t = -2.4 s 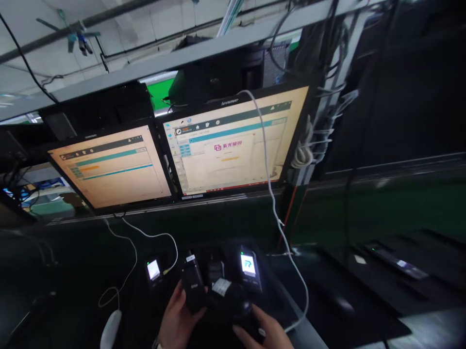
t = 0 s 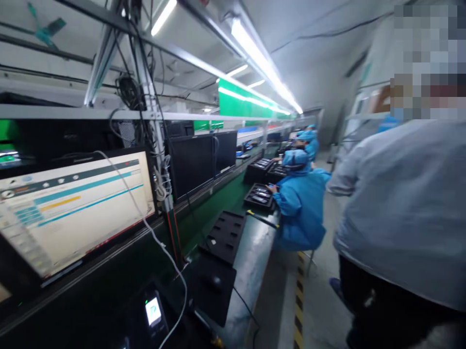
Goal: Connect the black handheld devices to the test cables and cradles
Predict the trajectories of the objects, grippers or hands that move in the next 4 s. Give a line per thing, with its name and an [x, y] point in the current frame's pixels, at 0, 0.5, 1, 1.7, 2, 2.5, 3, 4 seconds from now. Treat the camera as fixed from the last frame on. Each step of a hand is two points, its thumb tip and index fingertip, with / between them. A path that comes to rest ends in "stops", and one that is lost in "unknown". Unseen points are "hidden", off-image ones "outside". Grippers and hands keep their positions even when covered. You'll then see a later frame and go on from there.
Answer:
long white USB cable: [160, 244] [163, 247] [165, 249] [181, 247] [183, 245] [193, 246] [170, 257] hidden

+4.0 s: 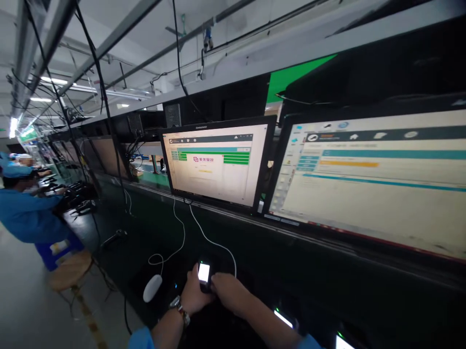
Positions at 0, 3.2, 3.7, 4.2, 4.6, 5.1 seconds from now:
black handheld device: [204, 275] [223, 258] stops
black barcode scanner with blue light: [175, 290] [175, 290] [173, 291] [185, 279] [197, 267] [178, 258]
black slotted tray: [255, 315] [259, 269] [262, 274] stops
left hand: [215, 299]/[205, 267] [207, 246]/[208, 246] [177, 286]/[176, 283] unknown

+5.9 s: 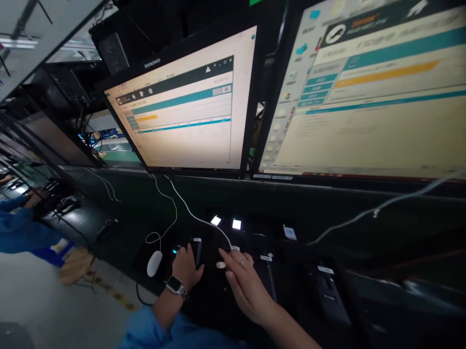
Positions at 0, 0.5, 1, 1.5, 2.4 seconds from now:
black handheld device: [195, 252] [196, 252] [189, 262] [191, 266] hidden
left hand: [201, 263]/[189, 245] [197, 262]/[195, 253] [187, 257]/[199, 255] [194, 259]/[201, 268] unknown
right hand: [229, 269]/[218, 249] [221, 262]/[213, 254] [215, 262]/[205, 260] [214, 271]/[207, 272] [247, 222]/[250, 222]

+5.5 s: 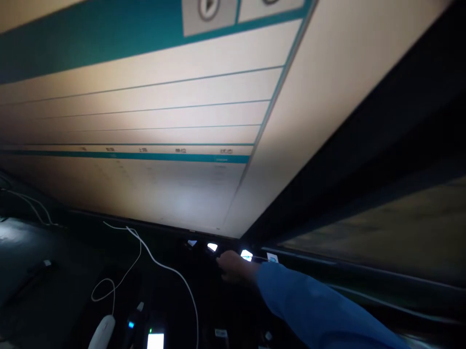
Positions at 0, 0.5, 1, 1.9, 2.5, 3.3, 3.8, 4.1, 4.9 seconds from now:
black handheld device: hidden hidden outside [319, 346] outside outside outside outside outside
long white USB cable: [349, 299] [407, 328] hidden hidden hidden hidden hidden hidden hidden
right hand: [221, 274]/[222, 267] [274, 258]/[277, 254] outside outside outside outside unknown

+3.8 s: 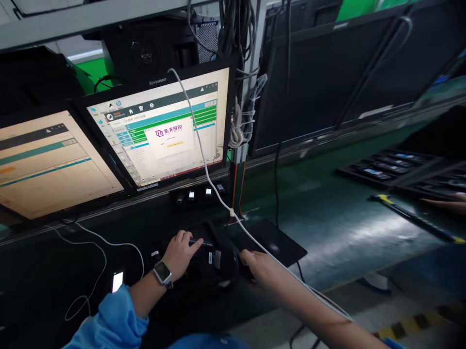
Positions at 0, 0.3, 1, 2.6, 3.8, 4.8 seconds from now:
black handheld device: [117, 283] [117, 283] [117, 283] [117, 283] [120, 297] [118, 285]
black handheld device: [206, 254] [201, 254] [185, 261] [204, 242] hidden hidden
long white USB cable: [232, 212] [232, 212] [232, 212] [216, 204] hidden [212, 197]
short white USB cable: [116, 244] [116, 244] [116, 244] [116, 244] [117, 257] [116, 245]
left hand: [182, 248]/[202, 239] [179, 249]/[199, 240] [183, 263]/[194, 259] [206, 253]/[203, 244] [124, 324]/[127, 298] unknown

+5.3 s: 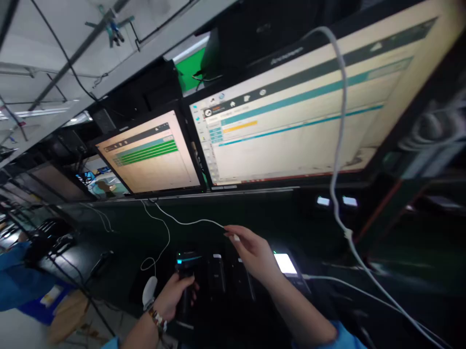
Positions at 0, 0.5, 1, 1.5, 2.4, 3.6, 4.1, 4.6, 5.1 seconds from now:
black handheld device: [216, 274] [216, 274] [216, 274] [216, 274] [216, 274] [216, 274] [220, 275] [200, 272] [189, 276]
black barcode scanner with blue light: [186, 267] [209, 260] [208, 260] [209, 257] [211, 262] [164, 274] stops
short white USB cable: [189, 223] [197, 232] [198, 231] [200, 227] [197, 228] [175, 230] [180, 227] [179, 236] [176, 231]
left hand: [195, 275]/[191, 280] [215, 272]/[214, 270] [215, 270]/[213, 270] [215, 269]/[212, 268] [217, 274]/[214, 270] [170, 279]/[169, 277] [217, 278]/[209, 263] [194, 269]/[201, 270] [181, 274]/[196, 268]
right hand: [230, 237]/[224, 232] [229, 244]/[221, 241] [232, 239]/[223, 236] [233, 234]/[224, 231] [231, 235]/[222, 233] [227, 250]/[222, 248] [230, 247]/[225, 247] [227, 261]/[221, 258] [207, 270]/[198, 271]

